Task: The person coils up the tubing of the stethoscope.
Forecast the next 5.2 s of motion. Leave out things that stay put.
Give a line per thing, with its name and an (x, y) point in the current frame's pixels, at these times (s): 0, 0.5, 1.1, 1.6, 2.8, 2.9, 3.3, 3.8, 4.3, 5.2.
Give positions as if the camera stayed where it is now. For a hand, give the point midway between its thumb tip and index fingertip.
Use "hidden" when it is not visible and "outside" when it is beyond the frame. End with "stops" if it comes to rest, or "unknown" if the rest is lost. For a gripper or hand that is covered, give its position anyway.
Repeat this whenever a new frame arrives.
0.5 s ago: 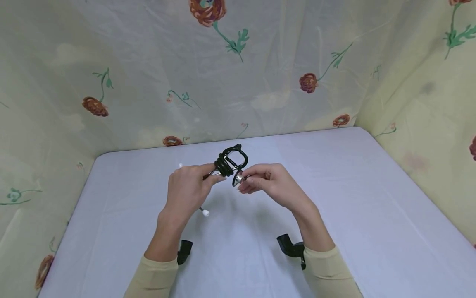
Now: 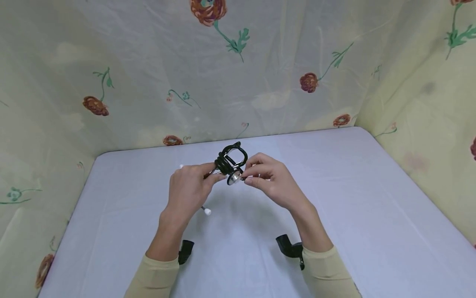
right hand: (251, 178) (251, 174) (251, 173) (254, 171) (257, 170) stops

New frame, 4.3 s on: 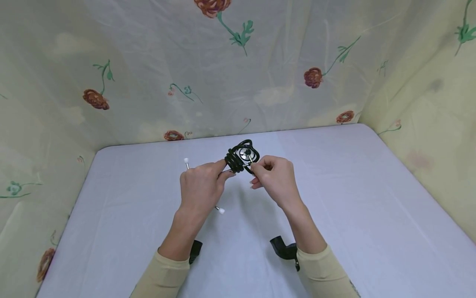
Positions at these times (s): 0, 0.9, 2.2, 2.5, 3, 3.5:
black stethoscope: (235, 162) (235, 162) (233, 167) (232, 172) (230, 181) (231, 188)
left hand: (239, 172) (239, 172) (237, 178) (237, 181) (235, 189) (237, 192)
right hand: (261, 167) (261, 167) (257, 173) (259, 175) (263, 179) (263, 179)

